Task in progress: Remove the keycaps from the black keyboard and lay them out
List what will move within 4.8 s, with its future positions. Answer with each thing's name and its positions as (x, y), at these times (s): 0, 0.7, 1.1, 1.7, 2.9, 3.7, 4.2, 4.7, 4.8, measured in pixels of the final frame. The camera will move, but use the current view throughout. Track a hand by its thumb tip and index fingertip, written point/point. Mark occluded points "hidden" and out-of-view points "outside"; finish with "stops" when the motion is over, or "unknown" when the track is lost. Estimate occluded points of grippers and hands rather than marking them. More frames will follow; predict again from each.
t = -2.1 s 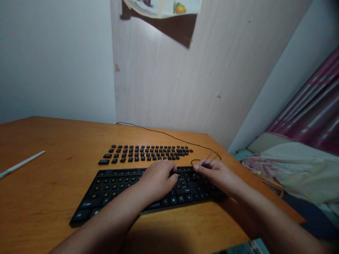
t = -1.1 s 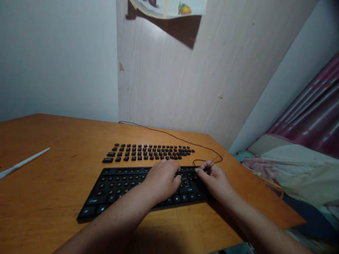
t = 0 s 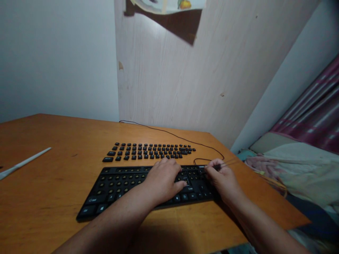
wire keycap puller with black handle: (216, 167) (206, 167) (207, 169) (197, 171) hidden (201, 151) (201, 151) (203, 148) (205, 147)
small black keycap: hidden (187, 166) (180, 163) (182, 166) hidden (193, 150) stops
left hand: (185, 184)/(181, 175) (187, 168)/(189, 166) (182, 161)/(182, 161) (183, 163)/(184, 163) (175, 156)/(174, 154) (176, 156)/(175, 156) (176, 156)/(175, 156) (174, 152)/(174, 153) (172, 149)/(171, 150)
right hand: (206, 166)/(210, 169) (194, 164)/(198, 167) (197, 163)/(196, 172) (188, 171)/(183, 162) unknown

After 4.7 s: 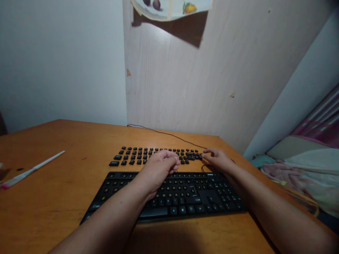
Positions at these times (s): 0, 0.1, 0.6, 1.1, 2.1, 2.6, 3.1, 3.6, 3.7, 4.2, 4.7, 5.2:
wire keycap puller with black handle: (211, 154) (214, 152) (227, 157) (237, 172) (223, 173) (216, 173) (224, 173) (232, 173) (234, 173) (218, 174) (219, 176) (206, 184)
small black keycap: hidden hidden hidden hidden hidden hidden hidden (214, 181) (214, 180) (196, 177) (188, 173) (189, 174)
left hand: (180, 158)/(179, 159) (177, 155)/(176, 156) (176, 153)/(175, 155) (196, 186)/(194, 178) (194, 195)/(192, 184) (194, 196)/(190, 186) (194, 196)/(190, 187) (194, 196)/(191, 187) (194, 196)/(191, 186) (200, 186)/(200, 181) (190, 175)/(193, 171) (190, 177)/(194, 173)
right hand: (203, 156)/(204, 155) (206, 153)/(206, 153) (226, 148)/(220, 156) (230, 169)/(227, 165) (215, 175)/(217, 179) (209, 176)/(211, 181) unknown

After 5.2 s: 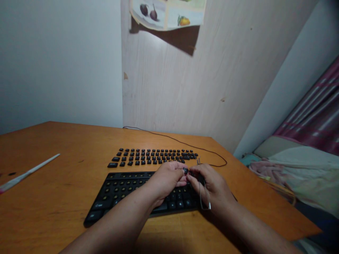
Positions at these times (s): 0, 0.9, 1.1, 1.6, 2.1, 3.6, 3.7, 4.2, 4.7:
wire keycap puller with black handle: (201, 180) (215, 162) (214, 160) (207, 157) (206, 157) (208, 157) (208, 156) (228, 147) (232, 143)
small black keycap: (186, 171) (204, 158) (204, 156) (199, 158) stops
left hand: (187, 175)/(190, 170) (181, 162)/(179, 157) (180, 161)/(177, 157) (177, 158)/(175, 155) (178, 159)/(176, 157) (177, 159)/(175, 158) (177, 159)/(175, 157) (173, 155)/(170, 153) (155, 138)/(154, 137)
right hand: (191, 179)/(189, 174) (208, 161)/(205, 158) (208, 159)/(205, 156) (201, 159)/(200, 157) (201, 159)/(200, 158) (201, 158)/(201, 158) (202, 157)/(202, 157) (220, 145)/(220, 146) (222, 140)/(221, 139)

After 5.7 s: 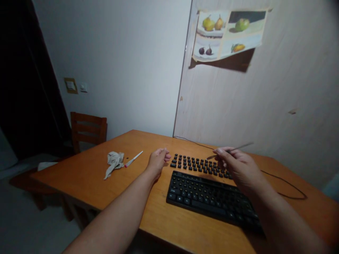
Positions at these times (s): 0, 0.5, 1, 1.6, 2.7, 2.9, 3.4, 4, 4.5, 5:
wire keycap puller with black handle: (228, 151) (202, 167) (192, 177) (187, 181) (188, 181) (188, 181) (188, 184) (189, 181) (183, 181) (185, 181)
left hand: (169, 150)/(169, 154) (169, 150)/(170, 155) (174, 154)/(174, 158) (176, 156)/(176, 160) (183, 169)/(181, 173) stops
right hand: (219, 151)/(216, 154) (195, 168)/(196, 168) (185, 182)/(187, 180) (179, 186)/(181, 185) (182, 185)/(182, 186) (182, 185)/(182, 185) (183, 189)/(181, 187) (183, 185)/(183, 184) (177, 186)/(176, 187) (179, 184)/(179, 184)

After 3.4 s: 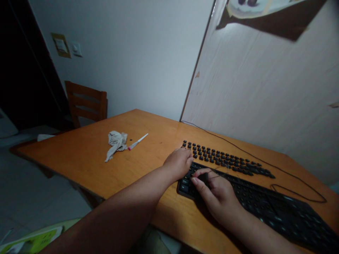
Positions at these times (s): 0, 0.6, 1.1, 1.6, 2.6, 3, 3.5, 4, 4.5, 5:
wire keycap puller with black handle: (203, 176) (204, 173) (198, 172) (200, 173) (221, 161) (217, 164) (215, 167) (227, 161) (217, 165) (216, 171)
wide black keycap: hidden hidden hidden hidden (198, 165) (200, 163) (201, 159) (196, 153) (191, 147) (183, 151)
left hand: (192, 159)/(190, 162) (192, 158)/(190, 161) (192, 158)/(191, 161) (192, 158)/(191, 161) (199, 154)/(198, 159) (202, 161)/(198, 161) (199, 156)/(196, 157) (198, 149)/(194, 151) (188, 146)/(185, 147) (179, 151)/(178, 151)
right hand: (196, 181)/(194, 179) (197, 177)/(196, 176) (190, 177)/(188, 178) (193, 176)/(191, 175) (212, 160)/(211, 161) (209, 163)/(207, 161) (206, 166)/(203, 160) (219, 159)/(216, 155) (214, 167)/(212, 167) (212, 172)/(212, 172)

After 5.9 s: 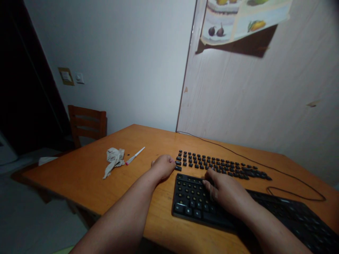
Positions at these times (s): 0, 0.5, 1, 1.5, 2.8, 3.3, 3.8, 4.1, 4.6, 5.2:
wire keycap puller with black handle: (210, 181) (210, 181) (210, 181) (211, 181) (218, 166) (226, 162) (231, 163) (237, 160) (222, 164) (208, 185)
right hand: (207, 183)/(208, 184) (207, 182)/(207, 184) (207, 182)/(208, 184) (206, 183)/(208, 184) (212, 166)/(211, 164) (222, 153)/(218, 158) (229, 152)/(221, 155) (228, 154)/(225, 158) (212, 165)/(213, 163) (201, 194)/(199, 191)

